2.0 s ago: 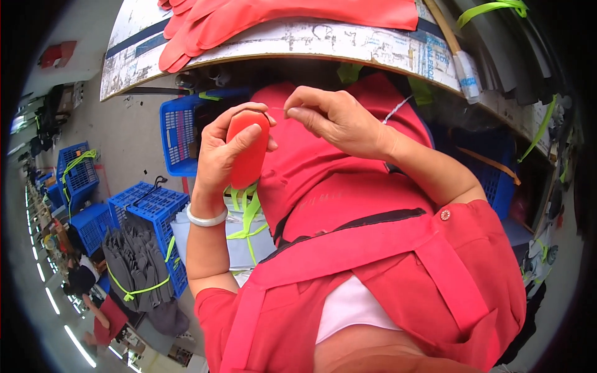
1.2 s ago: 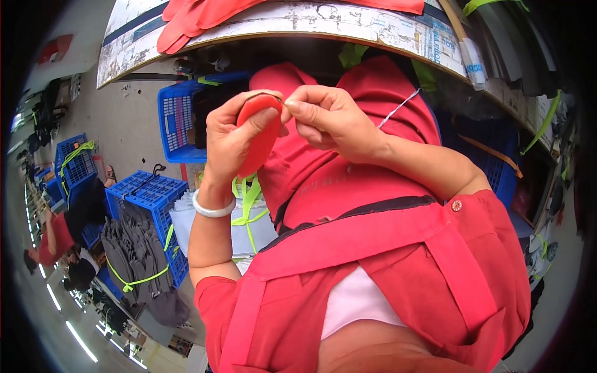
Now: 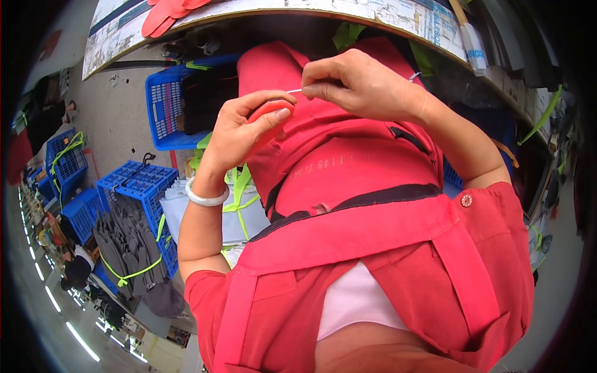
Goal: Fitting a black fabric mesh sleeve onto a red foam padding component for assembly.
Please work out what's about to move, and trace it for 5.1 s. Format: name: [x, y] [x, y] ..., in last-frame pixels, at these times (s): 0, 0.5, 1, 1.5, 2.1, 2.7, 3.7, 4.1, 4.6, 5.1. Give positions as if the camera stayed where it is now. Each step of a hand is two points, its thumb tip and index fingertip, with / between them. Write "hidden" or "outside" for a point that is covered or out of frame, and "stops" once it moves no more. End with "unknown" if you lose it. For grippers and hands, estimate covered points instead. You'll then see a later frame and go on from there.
black mesh and red padded strap: [271, 112] [275, 116] [250, 141] [254, 143] [273, 81] [269, 152] [185, 75] [192, 88] [197, 87] [188, 97]
left hand: [287, 114]/[292, 100] [292, 121]/[295, 110] [272, 118]/[278, 109] [274, 114]/[281, 107] [290, 92]/[265, 50] [293, 101]/[290, 98] [247, 99]/[255, 94] [242, 99]/[250, 98] [256, 96]/[255, 88] [238, 90]/[236, 81]
right hand: [313, 93]/[313, 90] [301, 112]/[306, 120] [302, 101]/[306, 112] [295, 106]/[295, 122] [305, 54]/[306, 57] [268, 61]/[282, 69] [252, 98]/[261, 100] [258, 95]/[275, 87] [261, 84]/[273, 89] [262, 83]/[262, 80]

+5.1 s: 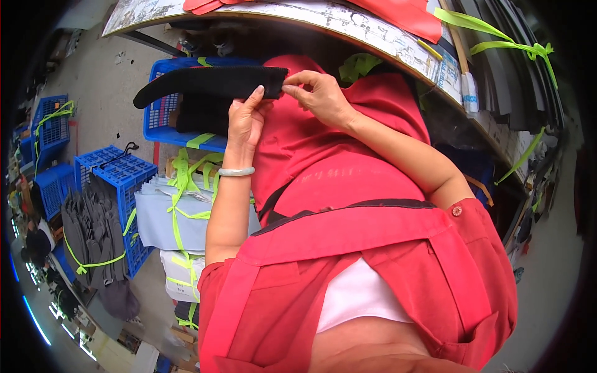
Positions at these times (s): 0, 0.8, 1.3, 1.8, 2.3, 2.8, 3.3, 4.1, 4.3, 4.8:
black mesh and red padded strap: [211, 81] [215, 88] [215, 84] [230, 93] [237, 100] [246, 93] [215, 65] [223, 85] [232, 85] hidden
left hand: [259, 89]/[258, 81] [250, 83]/[261, 78] [254, 85]/[263, 80] [229, 83]/[238, 78] [155, 107]/[164, 104] [202, 92]/[212, 86] [279, 98]/[279, 92] [261, 108]/[267, 105] [251, 108]/[259, 109] [253, 113]/[258, 114]
right hand: [288, 88]/[287, 86] [300, 81]/[290, 80] [295, 86]/[290, 89] [305, 91]/[303, 88] [315, 99]/[305, 93] [316, 98]/[312, 100] [284, 89]/[290, 94] [270, 104]/[281, 107] [267, 102]/[277, 105] [279, 95]/[281, 100]

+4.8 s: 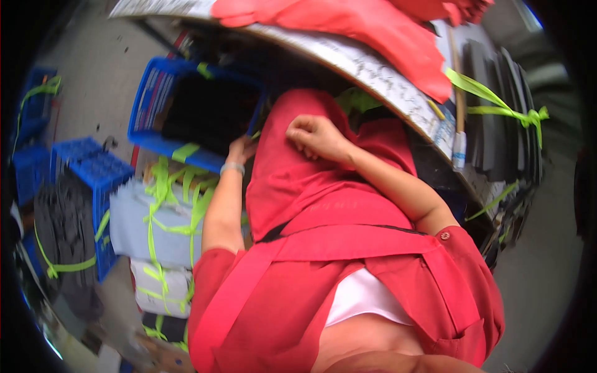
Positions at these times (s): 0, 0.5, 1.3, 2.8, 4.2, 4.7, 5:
red and black fabric sleeve: [359, 23] [375, 38] [349, 90] [339, 57] [371, 79] [386, 115] [388, 125]
gray foam padding strip: hidden [487, 132] [487, 132] [407, 139] [381, 154] [368, 158] [364, 161]
left hand: [259, 129]/[264, 131] [270, 94]/[273, 89] [319, 34]/[326, 34] [327, 48]/[338, 45] [336, 73]/[367, 68] [333, 133]/[340, 126] [318, 128]/[323, 126]
right hand: [305, 130]/[305, 134] [453, 100]/[462, 99] [482, 168]/[496, 166] [389, 104]/[386, 101] [361, 101]/[364, 90] [331, 138]/[340, 128] [320, 141]/[329, 132]

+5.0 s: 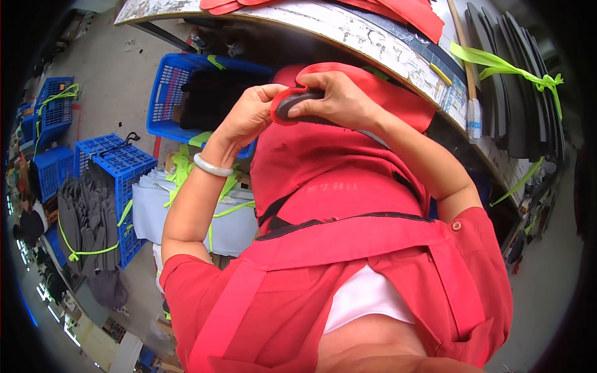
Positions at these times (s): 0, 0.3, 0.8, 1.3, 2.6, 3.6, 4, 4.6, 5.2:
red and black fabric sleeve: [371, 84] [366, 85] [316, 75] [304, 33] [260, 59] [263, 63] [260, 61] [269, 61] [278, 63]
gray foam padding strip: [354, 129] [352, 129] [361, 125] [364, 128] [368, 153] [359, 143] [356, 141] [361, 146] [360, 151]
left hand: [290, 98]/[297, 96] [288, 98]/[300, 90] [276, 85]/[276, 86] [257, 51]/[299, 26] [303, 59]/[310, 59] [302, 63]/[313, 61] [298, 61]/[302, 58] [303, 65]/[307, 61] [304, 64]/[314, 63]
right hand: [292, 111]/[304, 101] [292, 111]/[299, 103] [318, 86]/[317, 80] [312, 55]/[305, 41] [312, 104]/[307, 93] [314, 108]/[300, 87] [310, 103]/[301, 92] [316, 108]/[310, 98] [327, 120]/[312, 97]

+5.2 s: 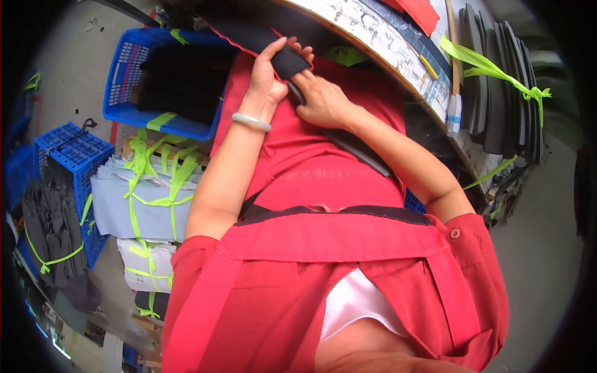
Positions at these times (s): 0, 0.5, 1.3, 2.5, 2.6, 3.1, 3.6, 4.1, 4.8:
red and black fabric sleeve: [254, 37] [248, 37] [255, 37] [261, 36] [261, 33] [260, 36] [257, 35] [260, 38] [273, 45]
gray foam padding strip: [338, 137] [324, 116] [297, 88] [286, 80] [285, 77] [295, 92] [283, 81] [288, 91] [298, 97]
left hand: [283, 40]/[293, 40] [280, 40]/[288, 37] [286, 39]/[294, 42] [279, 41]/[285, 37] [282, 42]/[292, 41] [283, 43]/[288, 39] [277, 36]/[283, 36] [269, 36]/[279, 37] [277, 34]/[290, 37]
right hand: [303, 102]/[288, 77] [295, 88]/[279, 66] [303, 94]/[284, 67] [296, 89]/[280, 63] [294, 87]/[277, 61] [304, 104]/[290, 78] [293, 88]/[287, 74] [306, 92]/[279, 68] [312, 96]/[291, 79]

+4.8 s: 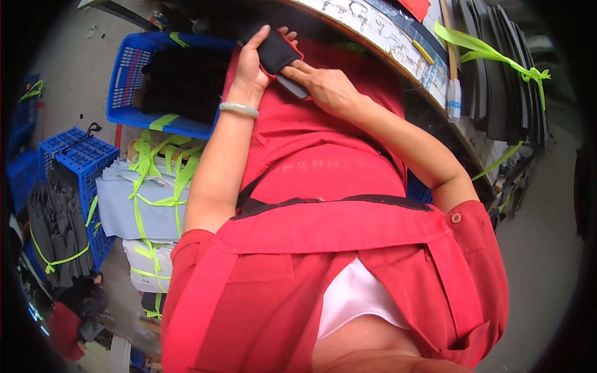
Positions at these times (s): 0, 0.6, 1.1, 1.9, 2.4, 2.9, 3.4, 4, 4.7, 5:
red and black fabric sleeve: [266, 39] [261, 34] [235, 39] [303, 8] [255, 5] [189, 60] [180, 41] [187, 31] [222, 44] [217, 60]
gray foam padding strip: [293, 88] [268, 64] hidden hidden hidden hidden hidden hidden hidden hidden
left hand: [269, 29]/[282, 31] [270, 33]/[287, 31] [251, 43]/[259, 39] [316, 90]/[321, 115] [293, 73]/[290, 53] [239, 51]/[251, 51] [226, 50]/[231, 50] [262, 77]/[258, 66] [240, 52]/[233, 46] [214, 35]/[218, 39]
right hand: [307, 86]/[284, 70] [291, 65]/[273, 54] [275, 80]/[258, 75] outside [249, 10]/[241, 19] [276, 68]/[279, 61] [292, 71]/[292, 88] [277, 78]/[282, 84] [261, 87]/[271, 84] [271, 101]/[280, 97]

